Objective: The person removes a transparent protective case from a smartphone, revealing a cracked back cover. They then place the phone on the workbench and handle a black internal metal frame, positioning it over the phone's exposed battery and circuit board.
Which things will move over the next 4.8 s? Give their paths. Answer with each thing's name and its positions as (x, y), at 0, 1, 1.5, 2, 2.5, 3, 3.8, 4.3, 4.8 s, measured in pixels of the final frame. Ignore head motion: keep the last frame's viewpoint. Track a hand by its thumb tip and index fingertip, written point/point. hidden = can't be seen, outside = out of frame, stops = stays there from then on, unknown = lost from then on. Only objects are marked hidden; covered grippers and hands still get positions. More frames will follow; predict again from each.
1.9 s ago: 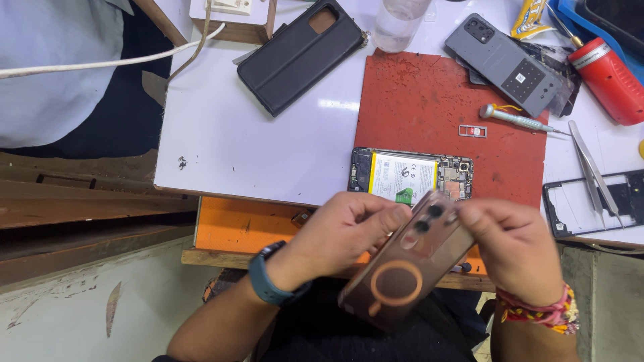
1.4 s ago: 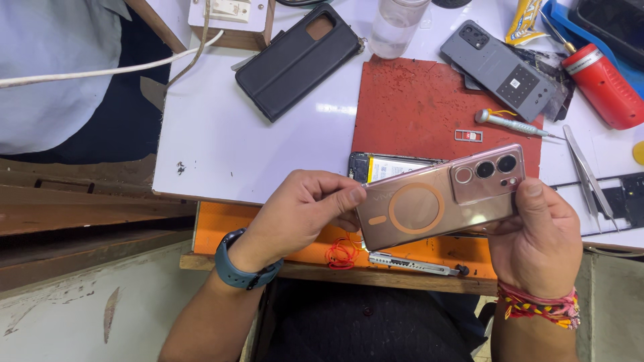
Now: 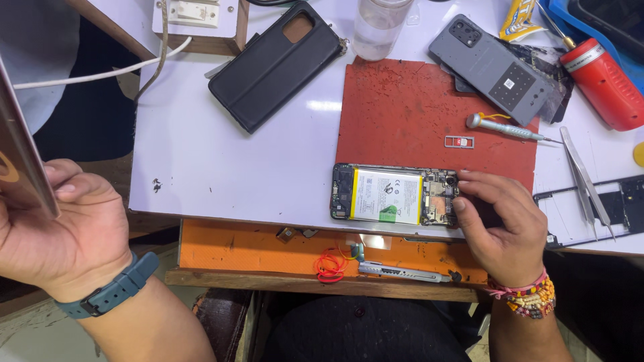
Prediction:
left hand: outside/(17, 151) (329, 209)/(327, 166) (369, 223)/(368, 183) (370, 224)/(368, 191) (364, 214)/(370, 190) (365, 225)/(393, 201) (390, 235)/(432, 213) (386, 237)/(427, 209) (387, 241)/(422, 206)
right hand: (458, 198)/(465, 186) (426, 233)/(442, 185) (419, 223)/(438, 180) (422, 221)/(437, 180) (425, 221)/(427, 200) (424, 223)/(427, 198) (446, 202)/(449, 187) (477, 191)/(476, 182) (466, 207)/(456, 187)

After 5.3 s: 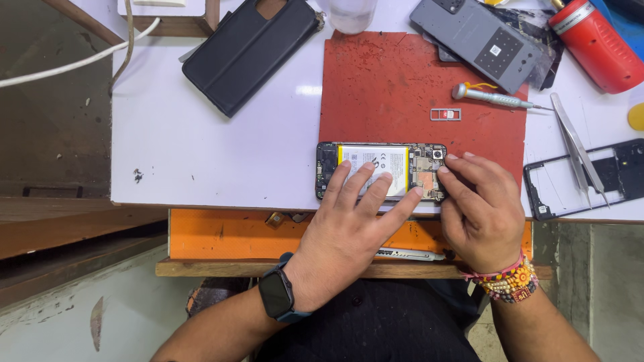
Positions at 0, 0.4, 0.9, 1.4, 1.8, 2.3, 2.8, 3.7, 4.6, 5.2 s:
left hand: (376, 221)/(415, 192) (382, 223)/(409, 188) (380, 222)/(410, 186) (387, 213)/(413, 186) (390, 214)/(412, 183) (385, 207)/(410, 172) (388, 210)/(409, 175) (388, 214)/(421, 180) (388, 215)/(417, 178) (393, 218)/(416, 180)
right hand: (452, 194)/(441, 169) (453, 193)/(441, 170) (452, 194)/(441, 170) (452, 195)/(441, 170) (451, 194)/(440, 169) (452, 194)/(441, 171) (452, 194)/(441, 172) (447, 210)/(437, 194) (446, 208)/(438, 193) (442, 205)/(440, 191)

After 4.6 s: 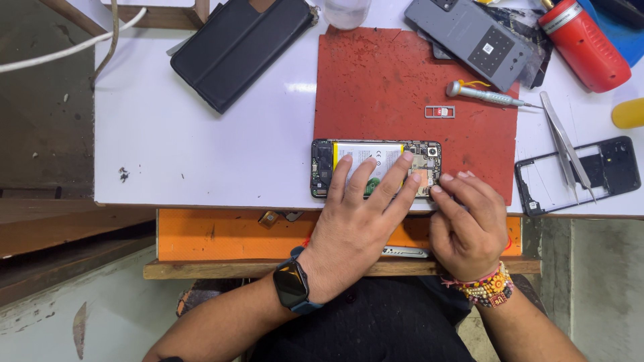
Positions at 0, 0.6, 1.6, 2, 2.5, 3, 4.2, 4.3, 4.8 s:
metal tweezers: (565, 143) (565, 143) (565, 143) (565, 143) (565, 143) (565, 143) (572, 142) (574, 141) (613, 134)
left hand: (385, 212)/(415, 175) (390, 214)/(413, 177) (399, 218)/(419, 181) (397, 219)/(418, 179) (396, 219)/(421, 181) (394, 220)/(422, 183) (391, 217)/(423, 180) (390, 216)/(423, 180) (387, 216)/(438, 194)
right hand: (441, 204)/(435, 189) (438, 201)/(437, 187) (431, 195)/(433, 162) (427, 193)/(435, 162) (453, 191)/(456, 174) (511, 166)/(515, 155) (574, 178)/(591, 166) (584, 175)/(596, 163) (629, 174)/(636, 161)

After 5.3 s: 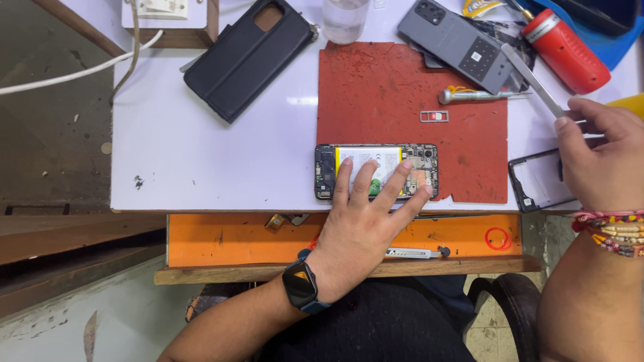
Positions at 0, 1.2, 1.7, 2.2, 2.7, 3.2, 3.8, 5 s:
opened phone with exposed battery: (376, 172) (375, 178) (377, 176) (355, 176) (361, 174) (363, 173) (365, 174) (376, 176)
black internal phone frame: (548, 179) (567, 174) (568, 179) (368, 175) (357, 169) (363, 170) (368, 169) (562, 74)
left hand: (385, 215)/(425, 188) (321, 200)/(319, 142) (324, 214)/(324, 143) (322, 215)/(321, 134) (330, 212)/(327, 150) (337, 209)/(329, 145) (343, 215)/(338, 149) (339, 214)/(334, 152)
right hand: (565, 123)/(576, 111) (578, 201)/(574, 201) (567, 223)/(561, 209) (372, 221)/(367, 199) (426, 188)/(432, 154) (424, 191)/(437, 141) (432, 212)/(444, 150) (574, 154)/(619, 127)

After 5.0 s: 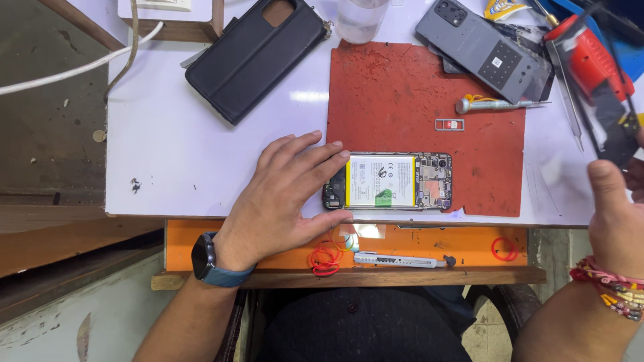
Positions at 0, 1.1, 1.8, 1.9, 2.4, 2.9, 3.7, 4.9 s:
opened phone with exposed battery: (387, 181) (381, 180) (388, 180) (387, 181) (385, 182) (335, 156) (363, 174) (362, 173)
black internal phone frame: (599, 85) (401, 179) (453, 161) (555, 153) (597, 104) (634, 124) (378, 175) (374, 172)
left hand: (347, 219)/(344, 154) (352, 230)/(333, 130) (348, 222)/(337, 134) (349, 222)/(339, 137) (346, 220)/(342, 146) (302, 197)/(286, 133) (340, 233)/(323, 123) (342, 213)/(336, 151)
right hand: (589, 164)/(636, 138) (443, 222)/(465, 167) (490, 218)/(512, 164) (603, 189)/(552, 154) outside/(551, 164) outside/(597, 171) (424, 210)/(442, 146) (425, 207)/(435, 147)

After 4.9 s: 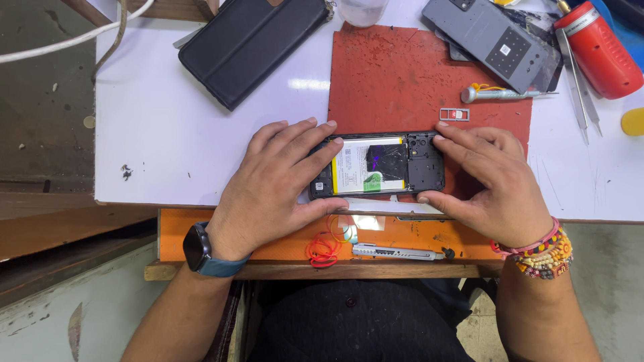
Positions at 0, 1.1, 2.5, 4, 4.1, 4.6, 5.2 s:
opened phone with exposed battery: (364, 165) (379, 165) (367, 158) (377, 164) (377, 163) (377, 175) (363, 177)
black internal phone frame: (376, 165) (500, 86) (634, 93) (635, 92) (634, 92) (611, 90) (379, 175)
left hand: (343, 206)/(338, 142) (346, 211)/(334, 121) (331, 200)/(322, 116) (332, 206)/(341, 135) (332, 207)/(339, 134) (334, 219)/(344, 148) (342, 229)/(338, 125)
right hand: (426, 201)/(439, 140) (536, 149)/(566, 110) outside/(633, 134) outside/(626, 142) outside/(626, 142) (639, 168)/(623, 142) (420, 214)/(448, 165)

